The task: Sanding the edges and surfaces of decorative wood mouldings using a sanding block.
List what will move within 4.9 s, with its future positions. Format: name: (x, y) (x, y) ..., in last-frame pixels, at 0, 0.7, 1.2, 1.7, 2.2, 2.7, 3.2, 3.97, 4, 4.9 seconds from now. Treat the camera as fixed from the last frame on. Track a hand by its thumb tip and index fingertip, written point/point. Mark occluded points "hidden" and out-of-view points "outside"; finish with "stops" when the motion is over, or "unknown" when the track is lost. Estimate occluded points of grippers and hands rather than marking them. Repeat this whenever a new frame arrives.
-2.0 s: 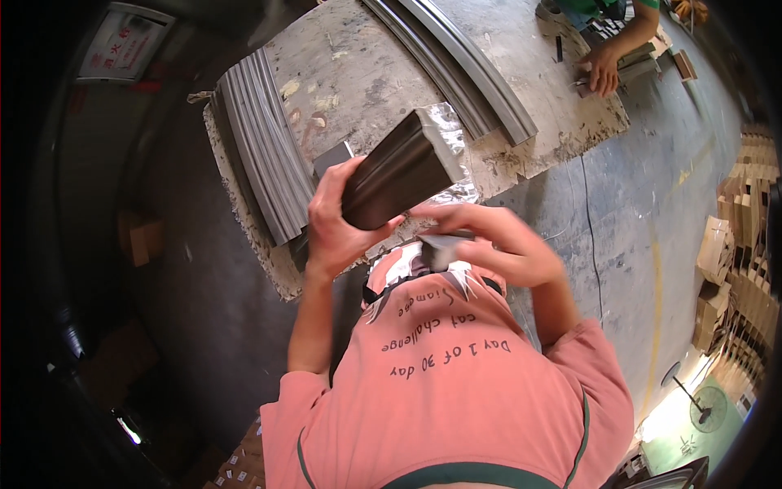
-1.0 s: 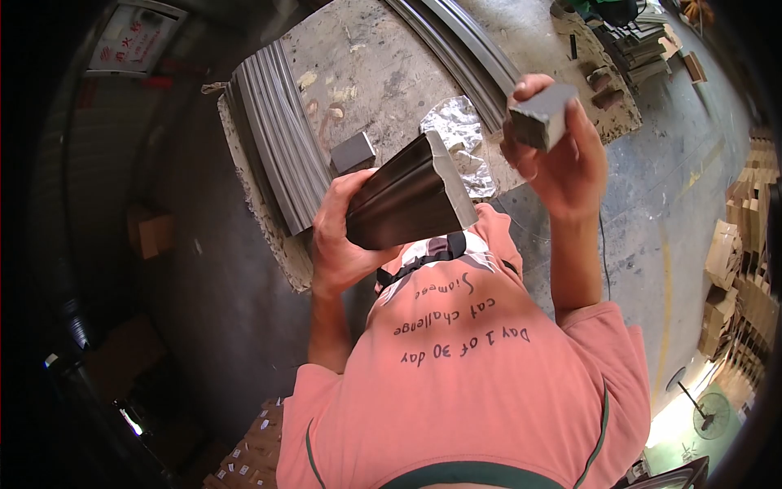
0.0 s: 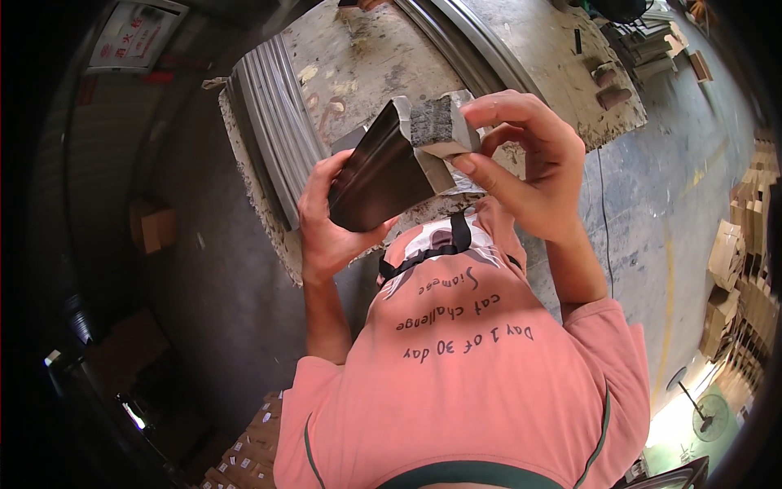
dark grey wood moulding: (370, 183) (364, 175) (371, 183) (374, 180) (363, 171) (348, 158) (351, 164) (354, 156) (354, 156) (367, 157)
grey sanding block: (442, 127) (483, 184) (503, 120) (482, 133) (479, 106) (432, 86) (408, 98) (446, 100) (439, 99) (464, 108)
left hand: (390, 217)/(353, 152) (388, 211)/(347, 149) (397, 212)/(363, 148) (399, 208)/(367, 143) (388, 202)/(351, 138) (374, 196)/(335, 132) (377, 202)/(339, 137) (379, 195)/(337, 132) (380, 195)/(337, 133) (386, 194)/(345, 135)
right hand: (459, 159)/(464, 116) (497, 203)/(492, 161) (502, 152)/(502, 102) (489, 166)/(483, 123) (488, 130)/(486, 90) (443, 114)/(435, 62) (434, 131)/(417, 77) (462, 143)/(460, 90) (454, 140)/(453, 88) (458, 135)/(476, 89)

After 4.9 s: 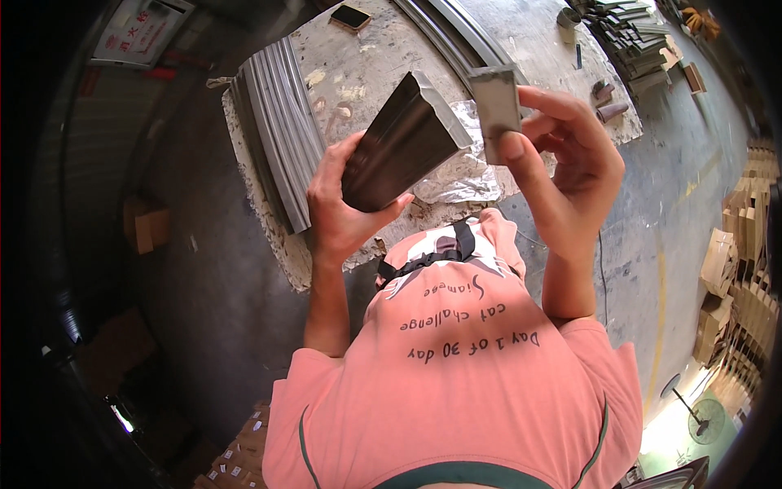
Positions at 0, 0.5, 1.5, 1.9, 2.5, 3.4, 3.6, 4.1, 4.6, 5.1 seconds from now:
dark grey wood moulding: (384, 159) (385, 154) (388, 158) (373, 148) (389, 153) (380, 159) (372, 169) (367, 175) (373, 175) (368, 171)
grey sanding block: (496, 112) (533, 127) (502, 149) (525, 133) (491, 115) (512, 149) (467, 146) (480, 148) (473, 150) (470, 152)
left hand: (400, 196)/(364, 135) (403, 190)/(365, 130) (392, 208)/(381, 129) (376, 201)/(363, 121) (404, 191)/(375, 121) (375, 206)/(380, 132) (361, 210)/(386, 146) (344, 208)/(395, 173) (351, 204)/(394, 188) (342, 206)/(389, 175)
right hand: (490, 137)/(507, 96) (541, 147)/(552, 113) (476, 164)/(481, 121) (499, 143)/(516, 104) (453, 124)/(474, 94) (474, 164)/(505, 110) (440, 174)/(457, 111) (464, 174)/(470, 122) (453, 169)/(460, 119) (450, 172)/(458, 122)

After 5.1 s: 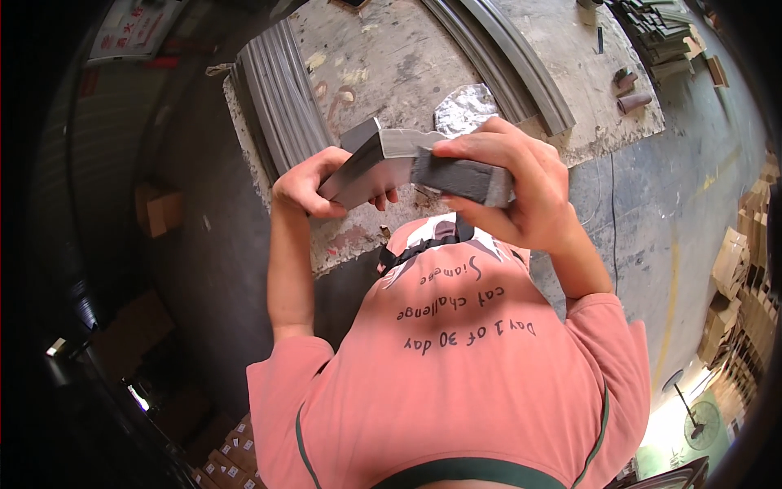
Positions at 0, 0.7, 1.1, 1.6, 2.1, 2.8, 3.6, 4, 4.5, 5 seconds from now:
dark grey wood moulding: (362, 175) (355, 183) (355, 194) (349, 207) (346, 239) (346, 240) (365, 234) (363, 221) (375, 219) (387, 227)
grey sanding block: (461, 177) (474, 119) (482, 140) (507, 164) (502, 203) (509, 141) (473, 174) (480, 146) (453, 158) (495, 146)
left hand: (335, 213)/(385, 178) (326, 225)/(380, 186) (334, 232)/(381, 201) (324, 251)/(371, 217) (322, 281)/(364, 217) (324, 276)/(364, 217) (341, 266)/(386, 208) (342, 259)/(382, 204) (361, 255)/(390, 187) (373, 255)/(394, 190)
right hand: (440, 196)/(446, 144) (460, 124)/(457, 101) (475, 138)/(465, 135) (492, 174)/(478, 156) (502, 232)/(469, 198) (493, 146)/(479, 105) (459, 182)/(461, 144) (457, 153)/(472, 128) (447, 151)/(452, 132) (463, 148)/(479, 134)

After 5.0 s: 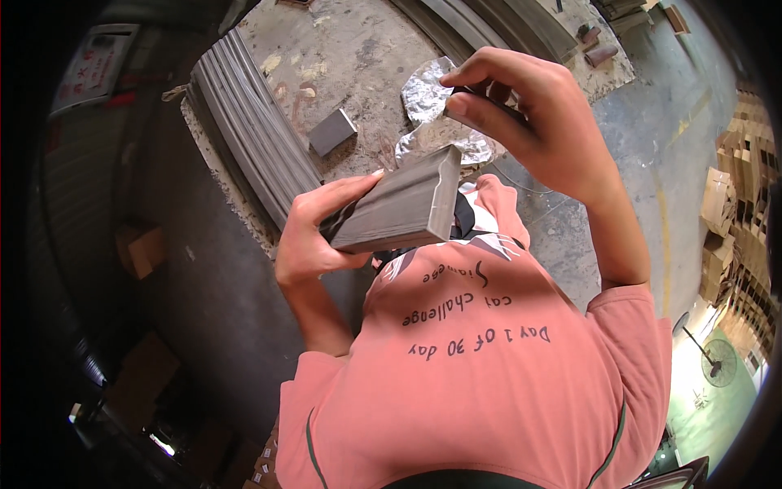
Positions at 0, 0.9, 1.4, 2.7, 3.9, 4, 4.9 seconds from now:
dark grey wood moulding: (376, 214) (371, 212) (384, 216) (374, 177) (384, 191) (383, 191) (392, 205)
grey sanding block: (486, 103) (459, 108) (491, 173) (499, 116) (474, 127) (471, 125) (492, 127)
left hand: (367, 247)/(377, 174) (365, 249)/(373, 174) (381, 252)/(389, 179) (376, 217)/(368, 150) (384, 227)/(378, 159) (384, 228)/(378, 160) (388, 236)/(388, 166)
right hand: (452, 109)/(466, 93) (445, 117)/(448, 99) (454, 122)/(463, 132) (506, 126)/(507, 112) (485, 147)/(471, 92) (485, 144)/(469, 99) (494, 133)/(478, 94)

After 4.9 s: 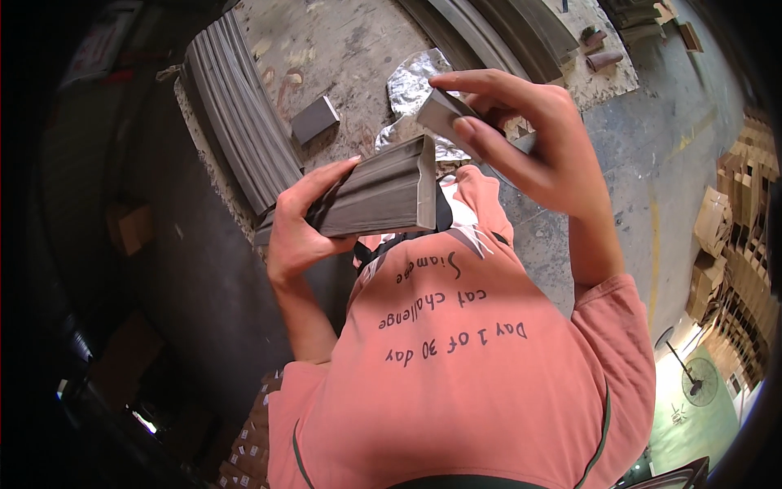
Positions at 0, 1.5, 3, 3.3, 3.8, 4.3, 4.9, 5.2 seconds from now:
grey sanding block: (455, 122) (448, 192) (440, 114) (453, 114) (468, 82) (459, 95) (463, 76) (455, 71)
left hand: (352, 230)/(355, 158) (359, 235)/(370, 164) (364, 233)/(366, 166) (366, 225)/(356, 161) (371, 220)/(359, 160) (383, 220)/(368, 162) (377, 218)/(364, 156) (373, 210)/(361, 148)
right hand: (456, 129)/(441, 86) (450, 211)/(460, 160) (442, 123)/(455, 98) (452, 124)/(473, 88) (466, 99)/(481, 64) (459, 105)/(471, 73) (469, 73)/(480, 53) (461, 70)/(463, 48)

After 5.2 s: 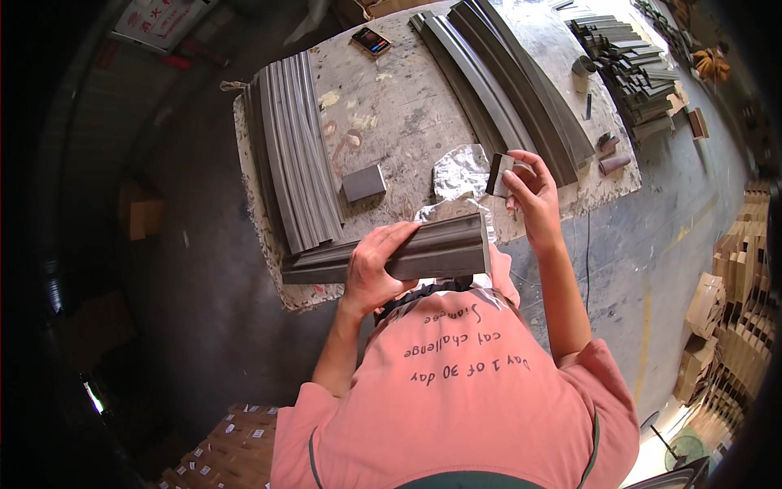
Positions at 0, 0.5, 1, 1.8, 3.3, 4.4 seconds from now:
dark grey wood moulding: (397, 254) (401, 254) (398, 248) (415, 236) (419, 236) (415, 245)
grey sanding block: (500, 175) (481, 170) (428, 155) (431, 166) (447, 179) (452, 189)
left hand: (412, 276)/(417, 223) (417, 276)/(421, 224) (413, 270)/(415, 217) (422, 259)/(431, 209) (413, 262)/(422, 214) (421, 264)/(432, 216)
right hand: (506, 176)/(509, 156) (486, 171)/(491, 166) (427, 158)/(434, 146) (434, 163)/(439, 164) (456, 174)/(454, 173) (462, 180)/(459, 177)

